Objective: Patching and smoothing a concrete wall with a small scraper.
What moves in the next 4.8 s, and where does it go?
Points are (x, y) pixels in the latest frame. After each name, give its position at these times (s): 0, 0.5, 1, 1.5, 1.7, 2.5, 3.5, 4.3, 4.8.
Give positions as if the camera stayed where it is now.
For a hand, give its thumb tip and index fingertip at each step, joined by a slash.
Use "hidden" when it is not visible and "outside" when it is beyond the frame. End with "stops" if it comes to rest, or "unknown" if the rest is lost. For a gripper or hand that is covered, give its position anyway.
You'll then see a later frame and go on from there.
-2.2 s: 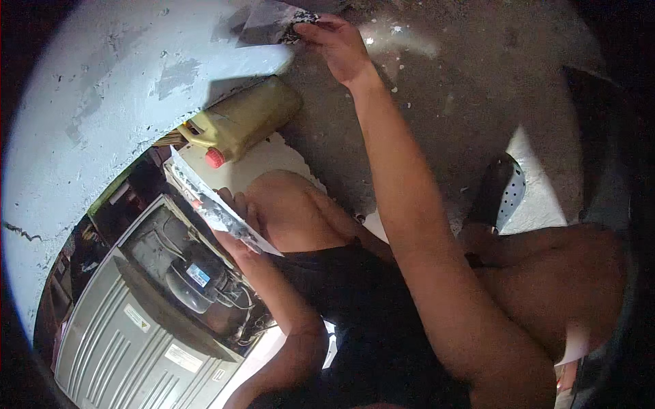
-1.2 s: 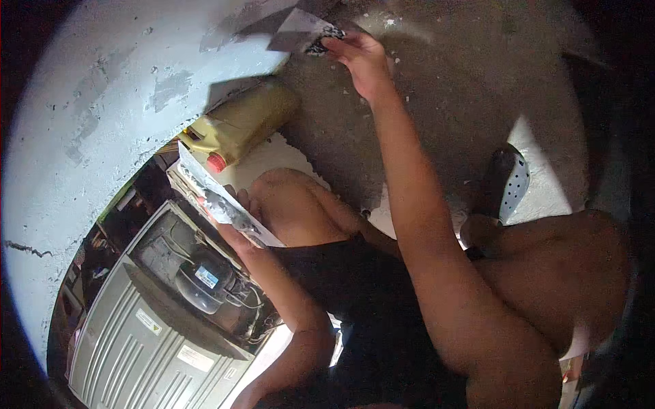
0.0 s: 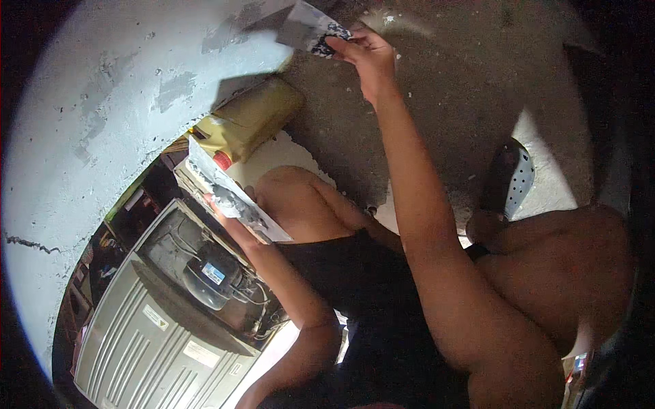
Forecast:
small metal scraper with blue grip: (312, 30) (317, 29) (325, 33) (330, 1) outside (337, 3) (407, 30) (313, 120) (267, 123)
wide putty blade with wooden handle: (231, 194) (232, 193) (226, 198) (230, 191) (230, 193) (231, 194) (323, 102) (324, 94) (312, 82)
left hand: (215, 196)/(222, 186) (216, 194)/(223, 182) (233, 198)/(227, 185) (215, 192)/(226, 191) (213, 192)/(224, 186) (208, 196)/(214, 182) (254, 100)/(305, 92) (259, 91)/(308, 96) (248, 92)/(297, 89)
right hand: (333, 43)/(341, 38) (333, 40)/(345, 35) (344, 39)/(349, 35) (351, 8)/(353, 0) (340, 1)/outside (355, 10)/(362, 6) outside (373, 139)/(318, 137) (334, 112)/(264, 143)

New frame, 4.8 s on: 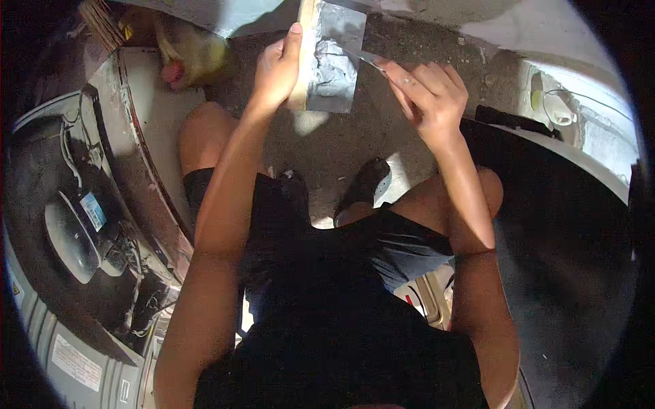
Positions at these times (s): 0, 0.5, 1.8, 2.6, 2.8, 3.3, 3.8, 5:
small metal scraper with blue grip: (364, 56) (354, 60) (396, 34) (377, 58) (361, 68) (351, 75) (337, 71) (415, 21)
wide putty blade with wooden handle: (330, 56) (332, 59) (313, 54) (219, 58) (236, 68) (235, 70) (242, 74) (302, 66)
left hand: (295, 29)/(298, 53) (300, 30)/(301, 53) (271, 25)/(287, 48) (165, 48)/(186, 52) (178, 48)/(200, 51) (186, 45)/(208, 56) (195, 44)/(214, 50) (257, 33)/(282, 47)
right hand: (397, 77)/(385, 64) (384, 82)/(369, 65) (415, 36)/(401, 28) (396, 51)/(397, 48) (371, 61)/(375, 63) (361, 70)/(368, 73) (350, 67)/(353, 70) (449, 25)/(449, 17)

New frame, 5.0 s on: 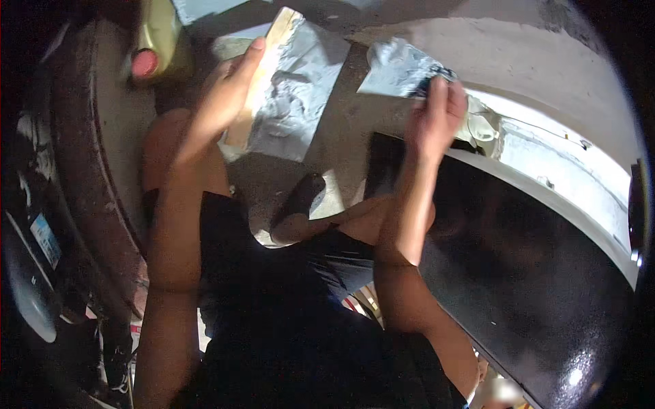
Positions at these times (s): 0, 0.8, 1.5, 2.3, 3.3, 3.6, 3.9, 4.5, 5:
small metal scraper with blue grip: (405, 71) (354, 91) (373, 91) (355, 89) (354, 59) (309, 70) (305, 56) (312, 41) (305, 59)
wide putty blade with wooden handle: (289, 87) (285, 77) (283, 75) (281, 76) (261, 63) (217, 51) (193, 54) (203, 54) (201, 54)
left hand: (259, 44)/(266, 62) (249, 37)/(261, 53) (238, 35)/(262, 48) (246, 36)/(262, 55) (218, 25)/(225, 41) (169, 31)/(190, 28) (149, 29)/(172, 22) (163, 24)/(185, 17) (159, 25)/(179, 23)
right hand: (432, 80)/(434, 74) (375, 78)/(373, 73) (406, 93)/(398, 86) (379, 87)/(384, 78) (372, 73)/(370, 71) (321, 76)/(316, 76) (316, 63)/(312, 62) (325, 42)/(322, 42) (313, 66)/(310, 65)

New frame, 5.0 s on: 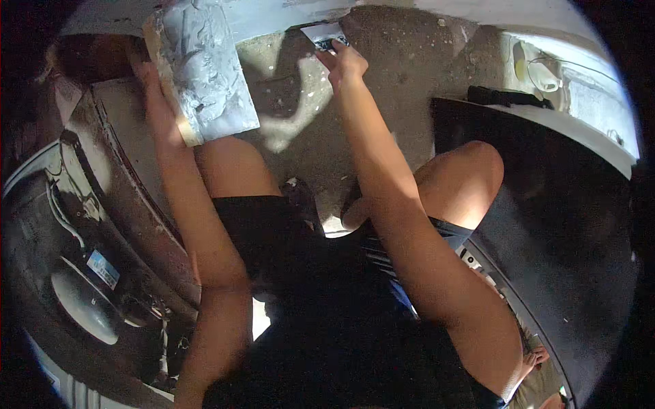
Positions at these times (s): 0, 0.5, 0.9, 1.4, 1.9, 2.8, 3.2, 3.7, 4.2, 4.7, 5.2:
small metal scraper with blue grip: (325, 37) (337, 46) (344, 26) (337, 29) (340, 20) (396, 46) (385, 39) (409, 47) (376, 54) (369, 50) (354, 42)
wide putty blade with wooden handle: (203, 72) (199, 72) (162, 101) (145, 113) (135, 120) (290, 68) (285, 68) (293, 69) (298, 75) (290, 76) (300, 74)
left hand: (146, 67)/(171, 53) (143, 67)/(168, 55) (124, 90)/(143, 80) (128, 92)/(152, 90) (118, 103)/(135, 93) (264, 38)/(270, 54) (256, 38)/(266, 48) (260, 39)/(273, 53) (268, 44)/(278, 66) (262, 50)/(264, 63) (267, 47)/(268, 78)
right hand: (337, 42)/(334, 42) (345, 49)/(344, 51) (356, 37)/(349, 38) (341, 37)/(334, 44) (343, 29)/(339, 32) (415, 51)/(414, 43) (386, 61)/(392, 54) (428, 53)/(433, 49) (396, 50)/(397, 44) (391, 47)/(388, 40) (373, 39)/(378, 35)

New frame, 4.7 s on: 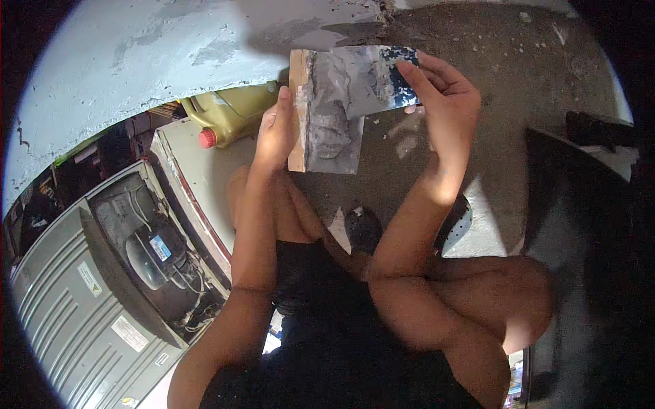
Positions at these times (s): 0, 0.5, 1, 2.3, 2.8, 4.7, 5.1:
small metal scraper with blue grip: (381, 78) (359, 71) (347, 70) (382, 42) (371, 35) (384, 47) (370, 37)
wide putty blade with wooden handle: (325, 111) (328, 111) (329, 114) (252, 119) (255, 118) (265, 115) (265, 115)
left hand: (282, 92)/(302, 99) (285, 89)/(294, 119) (288, 89)/(298, 120) (205, 113)/(228, 99) (209, 109)/(232, 102) (219, 102)/(242, 99) (219, 103)/(242, 100)
right hand: (406, 68)/(411, 56) (381, 61)/(394, 53) (373, 59)/(382, 53) (386, 51)/(394, 43) (374, 38)/(382, 31) (392, 55)/(397, 50) (373, 39)/(379, 35)

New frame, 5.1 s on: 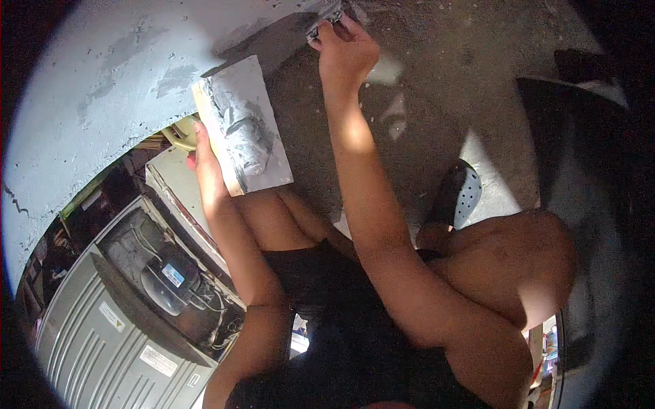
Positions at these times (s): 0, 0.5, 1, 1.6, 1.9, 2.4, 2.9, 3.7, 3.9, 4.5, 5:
small metal scraper with blue grip: (324, 22) (353, 35) (329, 20) (323, 18) (317, 20) (302, 25) (279, 28) (303, 28) (296, 27) (279, 24) (280, 25)
wide putty blade with wooden handle: (243, 127) (246, 127) (239, 129) (242, 128) (241, 128) (236, 130) (231, 134) stops
left hand: (194, 126)/(218, 117) (197, 123)/(222, 115) (193, 129)/(212, 124) (196, 129)/(211, 127) (196, 128)/(215, 121) (190, 130)/(214, 121) (183, 135)/(209, 116) stops
right hand: (327, 23)/(333, 17) (364, 45)/(367, 39) (341, 25)/(344, 18) (330, 24)/(333, 17) (325, 20)/(327, 14) (304, 39)/(315, 26) (271, 29)/(285, 16) (315, 33)/(316, 26) (306, 32)/(310, 24) (287, 22)/(293, 16) (284, 26)/(287, 20)

